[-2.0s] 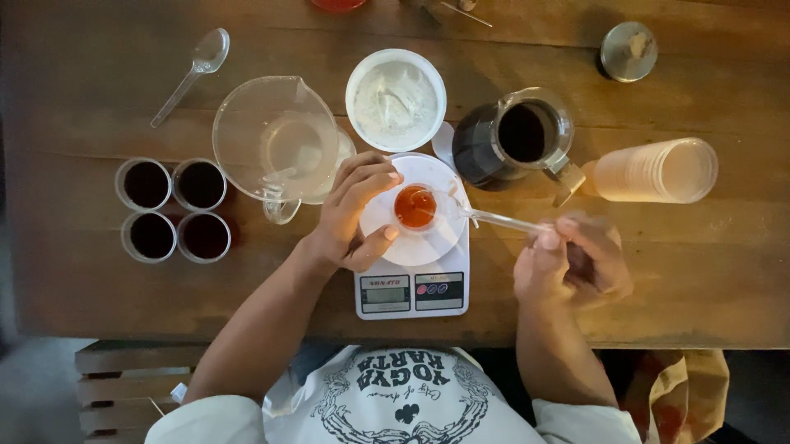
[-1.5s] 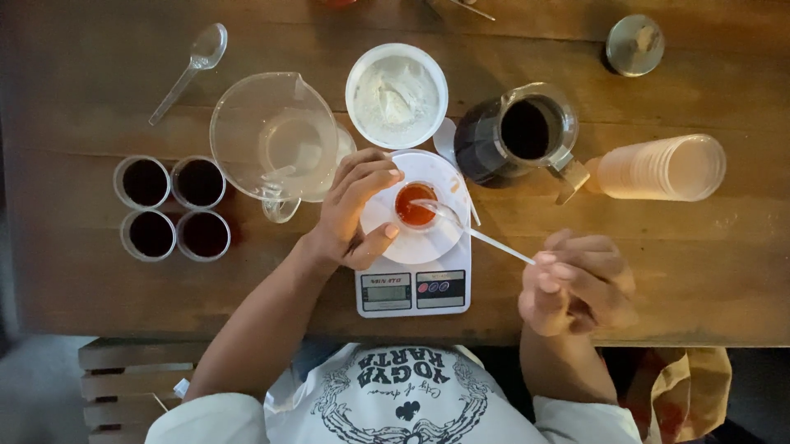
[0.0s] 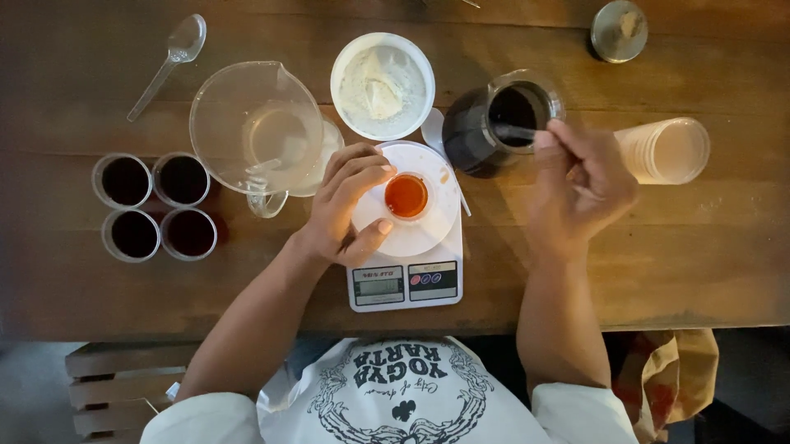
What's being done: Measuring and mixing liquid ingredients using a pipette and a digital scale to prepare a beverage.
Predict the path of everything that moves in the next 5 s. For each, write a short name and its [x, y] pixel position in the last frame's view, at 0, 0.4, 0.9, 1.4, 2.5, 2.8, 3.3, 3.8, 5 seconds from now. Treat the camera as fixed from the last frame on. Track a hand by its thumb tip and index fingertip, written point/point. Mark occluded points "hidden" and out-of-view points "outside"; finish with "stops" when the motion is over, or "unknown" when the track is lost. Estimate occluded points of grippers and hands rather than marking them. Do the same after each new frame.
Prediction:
clear plastic spoon: [533, 136] [562, 142] [580, 143] [567, 165] [464, 234] [468, 231] [540, 191] [541, 133] [583, 152]
left hand: [385, 222]/[392, 176] [390, 219]/[390, 176] [386, 219]/[387, 176] [385, 217]/[386, 174] [383, 212]/[376, 163] [388, 215]/[379, 164] [385, 219]/[384, 167] [389, 223]/[390, 170] [382, 218]/[383, 168]
right hand: [551, 128]/[557, 119] [629, 160]/[629, 160] [651, 176]/[646, 185] [642, 186]/[628, 216] [528, 267]/[533, 265] [532, 267]/[531, 269] [634, 213]/[649, 210] [572, 138]/[570, 133] [656, 179]/[646, 173]

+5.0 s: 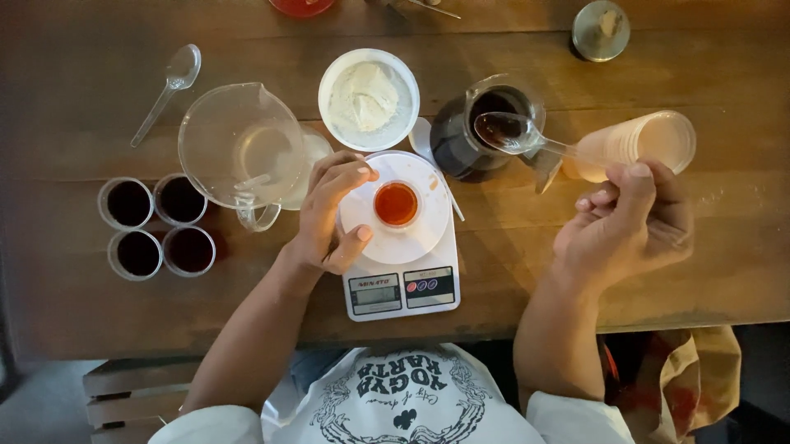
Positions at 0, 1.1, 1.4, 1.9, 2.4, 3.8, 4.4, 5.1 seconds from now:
clear plastic spoon: [565, 149] [453, 220] [447, 230] [451, 227] [447, 209] [539, 118] [539, 136] [567, 130]
left hand: [368, 224]/[366, 175] [361, 233]/[368, 176] [354, 233]/[362, 176] [358, 253]/[370, 189] [362, 250]/[361, 189] [370, 243]/[374, 195] [365, 227]/[367, 187] [367, 218]/[365, 184]
right hand: [639, 171]/[629, 166] [507, 241]/[517, 229] [505, 257]/[517, 240] [524, 248]/[530, 227] [534, 184]/[522, 163] [571, 129]/[581, 125] [588, 125]/[596, 131] [646, 145]/[652, 151]

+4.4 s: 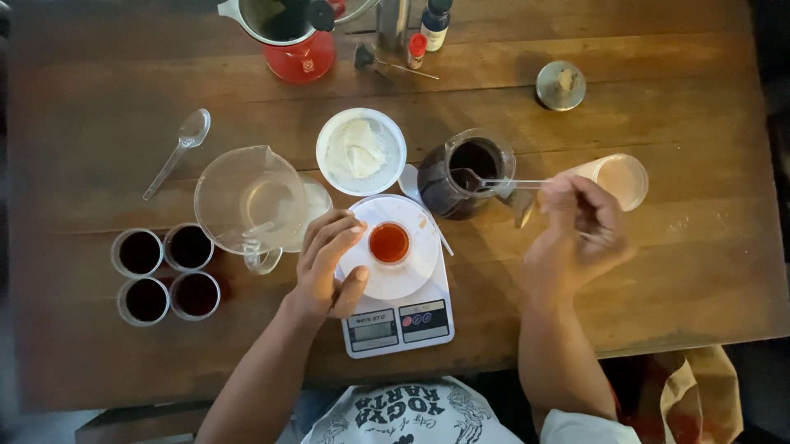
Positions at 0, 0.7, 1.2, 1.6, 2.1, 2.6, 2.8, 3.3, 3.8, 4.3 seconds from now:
clear plastic spoon: [511, 184] [534, 179] [484, 215] [450, 243] [462, 243] [479, 229] [474, 237] [474, 235] [497, 229] [492, 175]
left hand: [362, 269]/[363, 234] [363, 261]/[361, 231] [359, 261]/[357, 230] [354, 257]/[357, 223] [365, 267]/[366, 224] [375, 272]/[373, 228] stops
right hand: [551, 174]/[559, 179] [601, 189]/[607, 195] [553, 205]/[546, 213] [504, 237]/[512, 236] [545, 257]/[541, 252] [536, 246]/[556, 248] [517, 256]/[537, 258] [520, 258]/[532, 264] [550, 261]/[572, 269] [516, 167]/[515, 169]

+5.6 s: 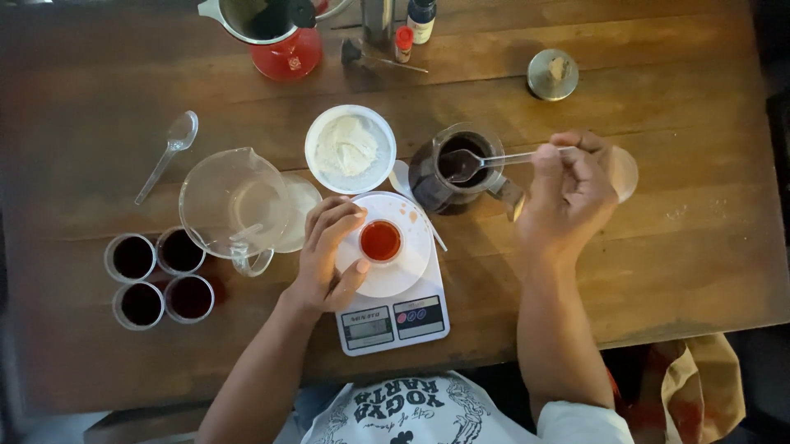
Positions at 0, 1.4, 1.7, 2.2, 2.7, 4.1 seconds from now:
clear plastic spoon: [506, 159] [425, 257] [461, 247] [417, 262] [456, 249] [508, 184]
left hand: [366, 261]/[365, 222] [363, 277]/[339, 234] [361, 286]/[340, 236] [369, 285]/[346, 244] stops
right hand: [544, 146]/[538, 169] [449, 261]/[455, 263] [492, 257]/[494, 252] [435, 275]/[437, 276] [498, 271]/[494, 260] [539, 186]/[538, 215]

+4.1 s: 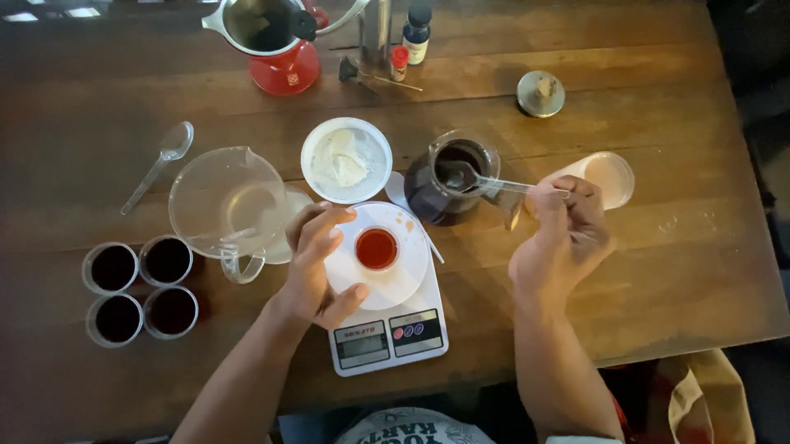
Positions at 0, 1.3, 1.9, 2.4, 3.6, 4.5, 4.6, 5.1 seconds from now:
clear plastic spoon: [504, 185] [453, 242] [426, 281] [431, 267] [495, 183] [491, 196] [476, 208] [426, 267]
right hand: [535, 187]/[536, 215] [508, 241]/[507, 266] [462, 306]/[463, 295] [476, 288]/[474, 281] [529, 178]/[522, 203] [555, 201]/[543, 221] [530, 207]/[522, 230] [464, 292]/[468, 278]

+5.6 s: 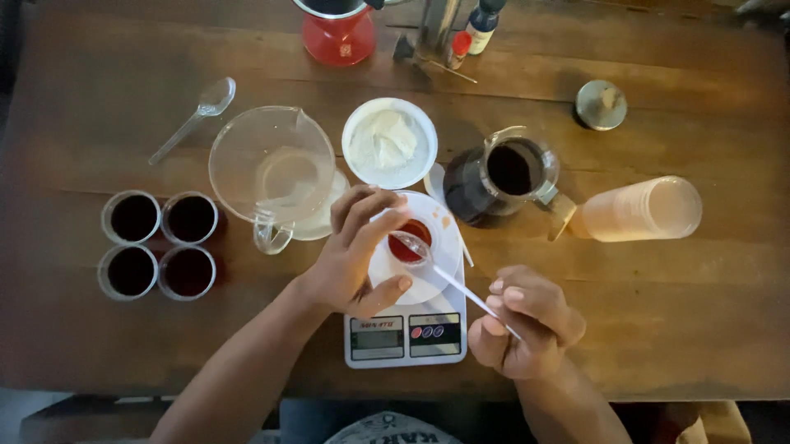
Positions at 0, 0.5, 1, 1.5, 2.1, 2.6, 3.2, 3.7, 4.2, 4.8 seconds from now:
clear plastic spoon: [454, 282] [470, 287] [585, 204] [533, 179] [567, 190] [581, 192] [512, 227] [479, 259] [468, 271] [562, 190]
left hand: [410, 276]/[406, 217] [412, 278]/[418, 227] [404, 280]/[380, 226] [401, 273]/[379, 229] [390, 257]/[392, 223] [399, 263]/[402, 227] [392, 256]/[388, 234] [385, 253]/[385, 230] [389, 256]/[379, 221] [390, 254]/[378, 217]
right hand: [491, 326]/[494, 299] [494, 324]/[495, 304] [612, 242]/[603, 245] [547, 178]/[539, 189] [614, 190]/[595, 210] [642, 207]/[633, 220] [581, 230]/[567, 228] [539, 283]/[532, 265] [516, 289]/[504, 282] [602, 216]/[578, 217]

